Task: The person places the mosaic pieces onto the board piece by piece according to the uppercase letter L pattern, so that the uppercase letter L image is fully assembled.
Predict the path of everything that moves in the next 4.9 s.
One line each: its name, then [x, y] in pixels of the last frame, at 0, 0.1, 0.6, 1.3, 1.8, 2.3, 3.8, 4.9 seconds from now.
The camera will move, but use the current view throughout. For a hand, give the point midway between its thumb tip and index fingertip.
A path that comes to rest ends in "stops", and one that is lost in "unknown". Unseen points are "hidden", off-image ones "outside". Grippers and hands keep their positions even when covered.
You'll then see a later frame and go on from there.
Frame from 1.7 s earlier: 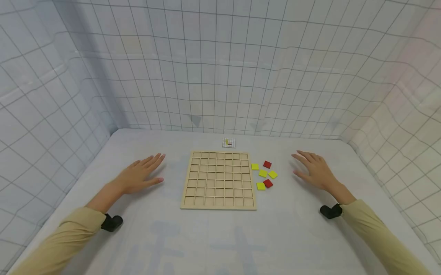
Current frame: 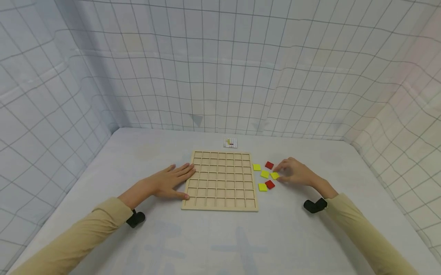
yellow square tile: [275, 176] [275, 176] [275, 174] [264, 166] [246, 160] [229, 159] [214, 161] [214, 161]
right hand: [268, 176] [269, 176] [269, 175] [258, 168] [240, 162] [223, 161] [208, 162] [219, 157]

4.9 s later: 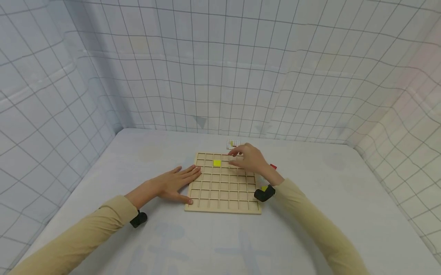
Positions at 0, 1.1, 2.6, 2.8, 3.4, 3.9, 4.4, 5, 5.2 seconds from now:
yellow square tile: [267, 177] [267, 177] [261, 172] [255, 171] [235, 165] [220, 166] [217, 168] stops
right hand: [222, 159] [261, 175] [256, 174] [249, 172] [228, 167] [213, 168] [211, 169] stops

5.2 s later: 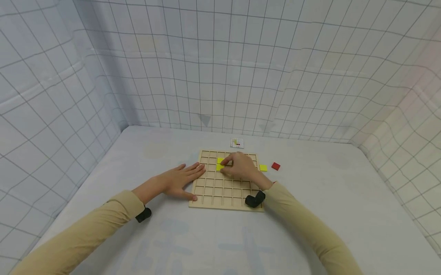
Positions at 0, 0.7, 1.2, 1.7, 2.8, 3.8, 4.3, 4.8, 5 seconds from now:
yellow square tile: [263, 167] [263, 167] [263, 167] [263, 167] [264, 168] [248, 164] [230, 165] [222, 170] [221, 173]
right hand: [213, 168] [225, 163] [246, 160] [257, 166] [259, 169] [241, 166] [224, 167] [216, 171] [214, 174]

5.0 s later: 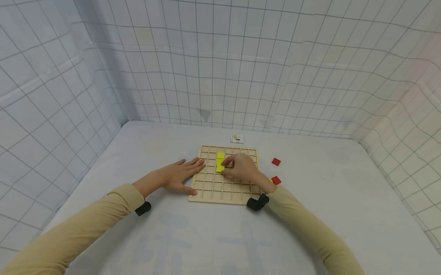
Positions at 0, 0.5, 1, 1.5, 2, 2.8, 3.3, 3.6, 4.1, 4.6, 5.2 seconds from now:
yellow square tile: [269, 183] [269, 183] [269, 183] [269, 183] [269, 183] [269, 183] [268, 183] [268, 182] [262, 175] [240, 172] [221, 176]
right hand: [214, 169] [213, 170] [215, 167] [229, 162] [249, 167] [262, 184] [262, 184] [262, 183] [255, 176] [233, 174] [215, 176]

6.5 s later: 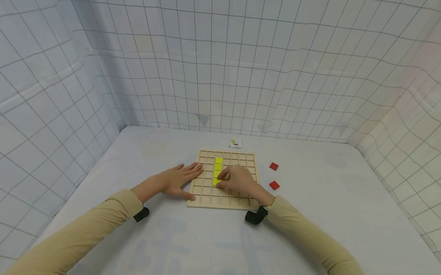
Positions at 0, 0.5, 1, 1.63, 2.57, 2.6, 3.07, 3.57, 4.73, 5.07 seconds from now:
red square tile: [274, 185] [274, 185] [274, 185] [274, 185] [274, 185] [274, 185] [273, 183] [272, 183] [235, 178] [228, 181]
right hand: [210, 182] [214, 179] [238, 169] [261, 180] [268, 186] [268, 185] [267, 185] [266, 185] [229, 180] [221, 182]

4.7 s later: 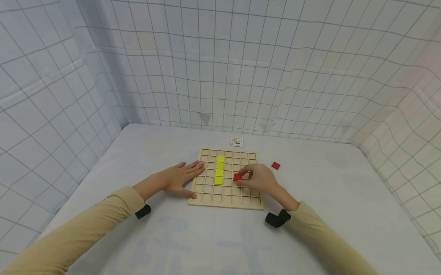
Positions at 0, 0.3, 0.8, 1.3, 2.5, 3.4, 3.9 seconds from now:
red square tile: [237, 177] [229, 180] stops
right hand: [230, 179] [222, 181] [221, 182] [220, 181] [248, 165] [271, 164] [270, 166]

